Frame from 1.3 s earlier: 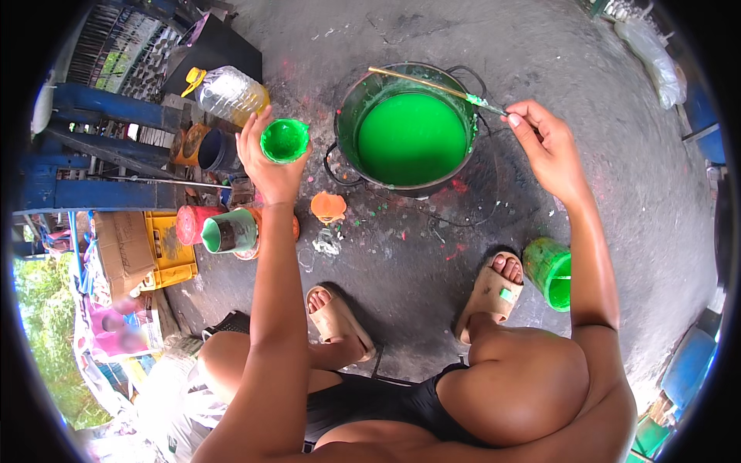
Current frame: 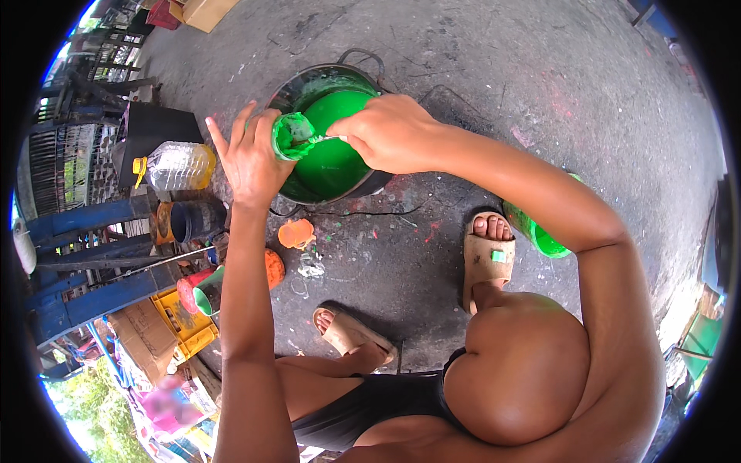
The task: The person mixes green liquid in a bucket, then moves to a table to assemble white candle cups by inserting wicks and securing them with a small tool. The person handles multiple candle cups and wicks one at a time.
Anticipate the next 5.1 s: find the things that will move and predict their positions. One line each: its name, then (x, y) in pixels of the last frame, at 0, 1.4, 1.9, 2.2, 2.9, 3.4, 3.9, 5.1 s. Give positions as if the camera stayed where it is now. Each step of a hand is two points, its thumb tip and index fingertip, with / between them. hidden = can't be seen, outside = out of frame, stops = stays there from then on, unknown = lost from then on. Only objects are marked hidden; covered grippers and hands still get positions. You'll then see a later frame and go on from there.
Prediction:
small green-stained plastic cup: (291, 137) (311, 143) (322, 132) (332, 133) (325, 130) (326, 132) (321, 133) (275, 124)
thin stirring stick: (317, 139) (343, 145) (348, 135) (361, 132) (359, 127) (350, 130) (355, 125) (355, 140)
left hand: (297, 143)/(278, 112) (306, 159)/(306, 120) (313, 147)/(320, 111) (325, 145)/(331, 112) (313, 141)/(321, 109) (309, 142)/(321, 113) (306, 139)/(318, 112) (306, 141)/(316, 119)
right hand: (354, 137)/(334, 137) (411, 156)/(390, 143) (399, 146)/(390, 144) (417, 146)/(406, 141) (415, 146)/(402, 133) (397, 144)/(384, 138) (407, 135)/(400, 135) (407, 148)/(403, 146)

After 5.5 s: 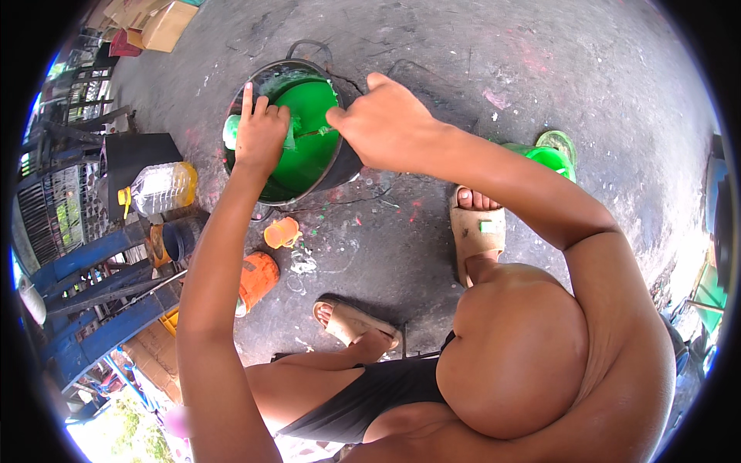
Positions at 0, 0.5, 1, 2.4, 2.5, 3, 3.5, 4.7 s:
right hand: (365, 134)/(354, 125) (364, 129)/(355, 117) (360, 135)/(354, 125) (355, 122)/(358, 118) (356, 129)/(357, 125) (350, 133)/(354, 132) (349, 117)/(355, 115) (364, 130)/(364, 125)

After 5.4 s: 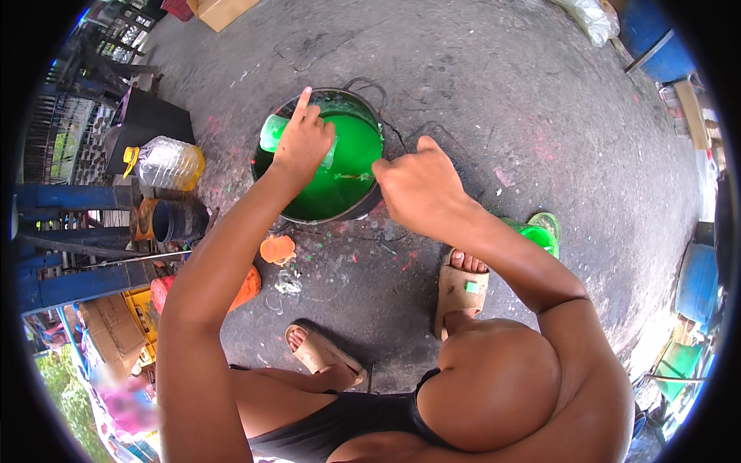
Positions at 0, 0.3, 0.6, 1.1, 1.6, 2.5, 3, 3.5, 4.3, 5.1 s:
small green-stained plastic cup: (277, 133) (238, 119) (214, 180) (246, 200) (260, 212) (247, 223) stops
thin stirring stick: (353, 177) (355, 158) (313, 170) (320, 167) (327, 164) hidden hidden (317, 159) (345, 165) (305, 165)
left hand: (309, 148)/(314, 131) (259, 130)/(238, 109) (223, 170)/(208, 166) (259, 196)/(236, 197) (272, 206)/(246, 209) (168, 222)/(164, 217) (240, 263)/(223, 256) (263, 247)/(243, 252) (258, 248)/(237, 254) (256, 248)/(235, 254)
right hand: (398, 190)/(395, 184) (394, 158)/(393, 155) (330, 152)/(330, 152) (371, 154)/(372, 152) (349, 151)/(352, 144) (343, 146)/(346, 139) (349, 170)/(354, 162) (339, 149)/(338, 142) (337, 139)/(338, 135) (321, 150)/(323, 148)

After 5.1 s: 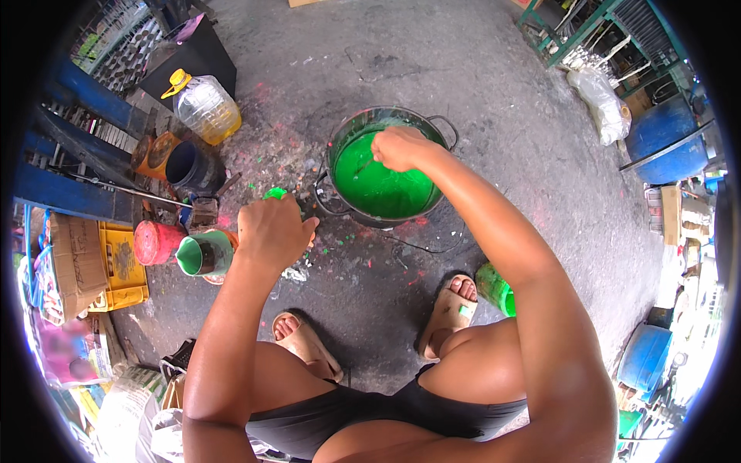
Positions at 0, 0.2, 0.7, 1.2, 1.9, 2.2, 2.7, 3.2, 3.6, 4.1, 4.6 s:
thin stirring stick: (364, 167) (402, 170) (418, 172) (410, 180) (399, 191) (366, 163) (382, 180) (405, 192) (394, 190) hidden hidden
small pale green wax piece: (464, 310) (464, 310) (464, 310) (464, 310) (464, 310) (464, 310) (464, 310) (467, 308) (470, 307) (398, 207) (347, 187)
left hand: (313, 224)/(284, 223) (310, 224)/(282, 224) (311, 225)/(281, 222) (314, 225)/(285, 222) (318, 227)/(286, 223) (318, 227)/(287, 223) (366, 251)/(350, 242) (463, 316)/(470, 303) (464, 311)/(465, 303) (384, 216)/(387, 199) (350, 200)/(353, 174)
right hand: (385, 160)/(385, 159) (400, 152)/(401, 149) (407, 146)/(408, 142) (400, 147)/(398, 145) (410, 169)/(412, 171) (385, 161)/(387, 159) (393, 172)/(390, 170) (414, 179)/(411, 179) (407, 177)/(402, 173) (414, 175)/(415, 173) (429, 155)/(431, 155)

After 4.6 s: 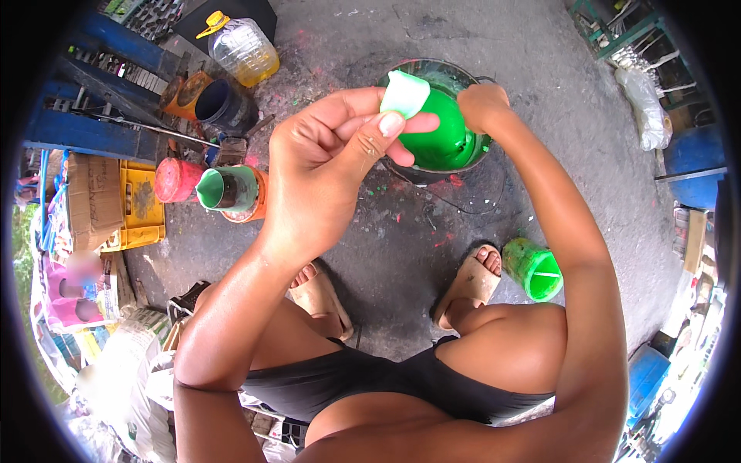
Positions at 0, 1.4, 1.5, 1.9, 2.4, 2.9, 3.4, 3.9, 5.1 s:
thin stirring stick: hidden hidden hidden hidden hidden (424, 134) (471, 93) (475, 117) (454, 112)
small pale green wax piece: (404, 95) (315, 58) (309, 49) (252, 79) (347, 69) (379, 87) (425, 114) (421, 126) (452, 72)
left hand: (402, 118)/(406, 97) (324, 85)/(351, 88) (313, 82)/(349, 91) (310, 108)/(295, 124) (325, 92)/(337, 110) (350, 91)/(348, 94) (408, 113)/(404, 109) (403, 124)/(402, 121) (384, 88)/(378, 74)
right hand: (475, 116)/(477, 116) (461, 105)/(464, 99) (445, 109)/(443, 107) (451, 102)/(451, 99) (444, 108)/(447, 108) (440, 124)/(438, 124) (494, 81)/(499, 85) (498, 113)/(496, 112) (485, 116)/(484, 118)

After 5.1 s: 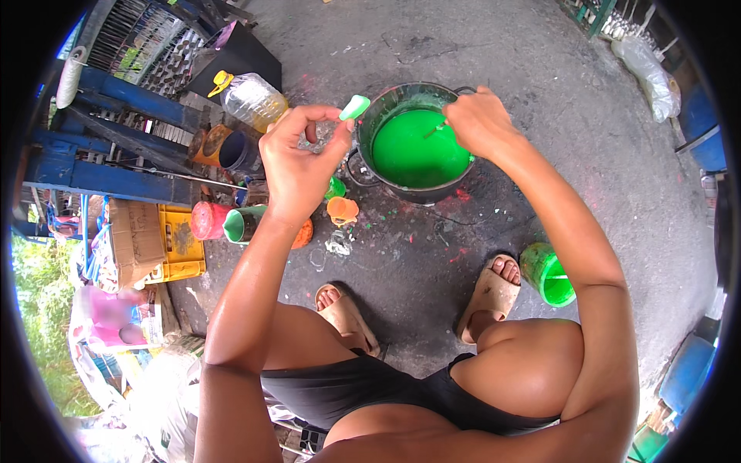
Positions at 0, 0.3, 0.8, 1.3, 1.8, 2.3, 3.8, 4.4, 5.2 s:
thin stirring stick: (435, 130) (436, 125) (457, 128) (457, 124) (467, 127) (457, 123) (472, 132) (450, 143) (607, 254)
small pale green wax piece: (354, 109) (361, 100) (330, 100) (357, 117) (374, 131) (371, 128) (352, 123) (355, 123) (324, 144)
left hand: (342, 127)/(334, 117) (357, 117)/(350, 108) (313, 113)/(326, 112) (347, 136)/(336, 126) (356, 144)/(352, 136) (356, 143)/(354, 132) (336, 139)/(334, 129) (342, 141)/(336, 132) (311, 156)/(308, 146)
right hand: (466, 126)/(465, 128) (466, 121)/(467, 123) (513, 130)/(517, 132) (514, 131)/(515, 133) (515, 140)/(521, 143) (505, 133)/(509, 136) (515, 175)/(513, 167) (496, 176)/(498, 175) (560, 286)/(585, 284)

